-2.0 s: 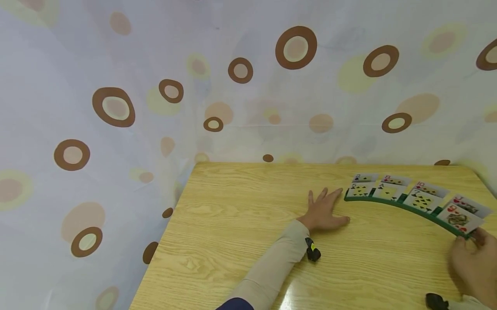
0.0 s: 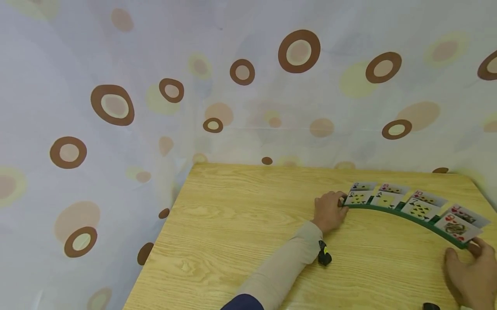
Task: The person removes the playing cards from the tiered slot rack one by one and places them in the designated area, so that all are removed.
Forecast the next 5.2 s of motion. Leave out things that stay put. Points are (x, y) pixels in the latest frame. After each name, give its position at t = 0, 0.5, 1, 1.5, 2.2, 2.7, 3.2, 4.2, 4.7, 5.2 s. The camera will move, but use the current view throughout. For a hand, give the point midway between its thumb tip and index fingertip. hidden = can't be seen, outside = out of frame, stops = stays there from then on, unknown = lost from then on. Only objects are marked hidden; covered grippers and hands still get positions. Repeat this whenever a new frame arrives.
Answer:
green curved card rack: (399, 212) (391, 213) (373, 213) (351, 210) (329, 209) (318, 209) (311, 209) (307, 210) stops
queen of hearts card: (456, 228) (456, 228) (456, 228) (456, 228) (456, 228) (456, 228) (456, 228) (456, 228) (456, 228) (350, 216)
left hand: (350, 199) (342, 203) (325, 206) (307, 208) (289, 210) (279, 212) (273, 214) (269, 216) stops
right hand: (466, 243) (461, 237) (438, 231) (409, 227) (382, 221) (370, 221) (364, 221) (359, 221) stops

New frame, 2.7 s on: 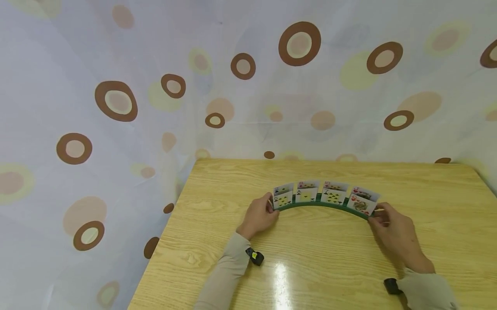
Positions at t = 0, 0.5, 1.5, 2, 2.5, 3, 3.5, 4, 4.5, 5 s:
green curved card rack: (320, 202) (314, 203) (309, 204) stops
queen of hearts card: (360, 205) (360, 205) (360, 205) (360, 205) (353, 204) (343, 210) (318, 231) (316, 234) stops
left hand: (281, 206) (276, 207) (271, 209) stops
right hand: (371, 213) (365, 213) (360, 213) (363, 214) (360, 213) (351, 216) (330, 233) (330, 235) (331, 236) (333, 224)

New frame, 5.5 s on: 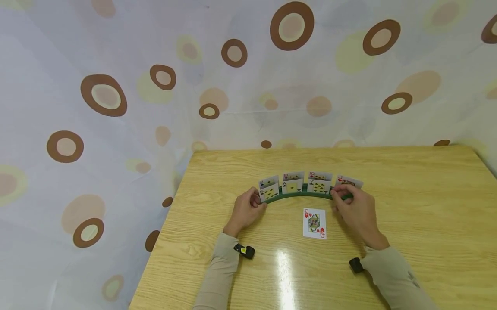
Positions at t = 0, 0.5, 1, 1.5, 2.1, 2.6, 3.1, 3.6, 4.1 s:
seven of spades card: (318, 187) (318, 187) (320, 186) (321, 193) (323, 193) (327, 201) (339, 217) (339, 224) (337, 224)
right hand: (334, 191) (332, 189) (333, 188) (337, 193) (336, 194) (342, 202) (352, 213) (352, 219) (350, 218)

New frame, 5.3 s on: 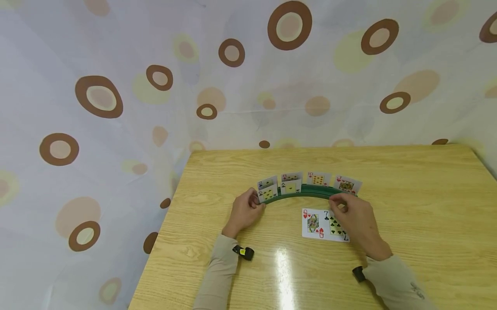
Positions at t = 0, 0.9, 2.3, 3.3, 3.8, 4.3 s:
ace of clubs card: (290, 188) (290, 188) (290, 187) (315, 196) (330, 200) (344, 208)
right hand: (331, 200) (307, 186) (304, 185) (329, 198) (344, 201) (358, 205)

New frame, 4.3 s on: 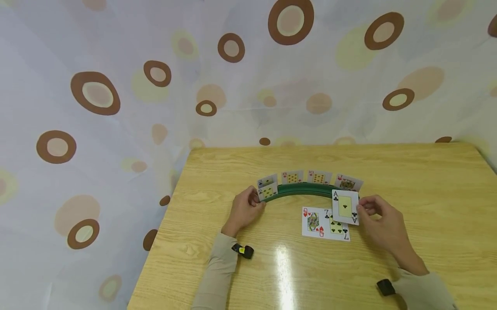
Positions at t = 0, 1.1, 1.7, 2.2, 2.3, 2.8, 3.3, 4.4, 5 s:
ace of clubs card: (345, 207) (361, 223) (360, 225) (359, 229) stops
right hand: (359, 204) (375, 216) (375, 219) (375, 216) (375, 216) (365, 209) (336, 202) (297, 186) (287, 186)

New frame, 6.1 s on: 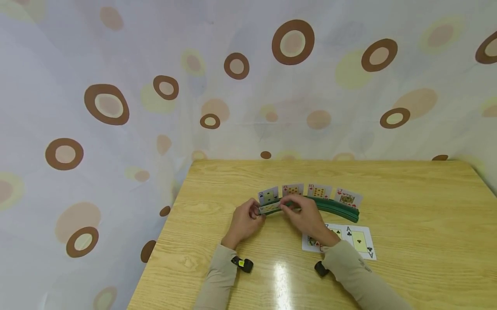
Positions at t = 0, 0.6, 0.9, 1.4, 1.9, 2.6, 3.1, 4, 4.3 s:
five of clubs card: (270, 208) (284, 210) (301, 214) (324, 222) (346, 227) (375, 236) (388, 243) stops
right hand: (284, 204) (299, 208) (315, 212) (338, 219) (361, 222) (388, 229) (402, 233) stops

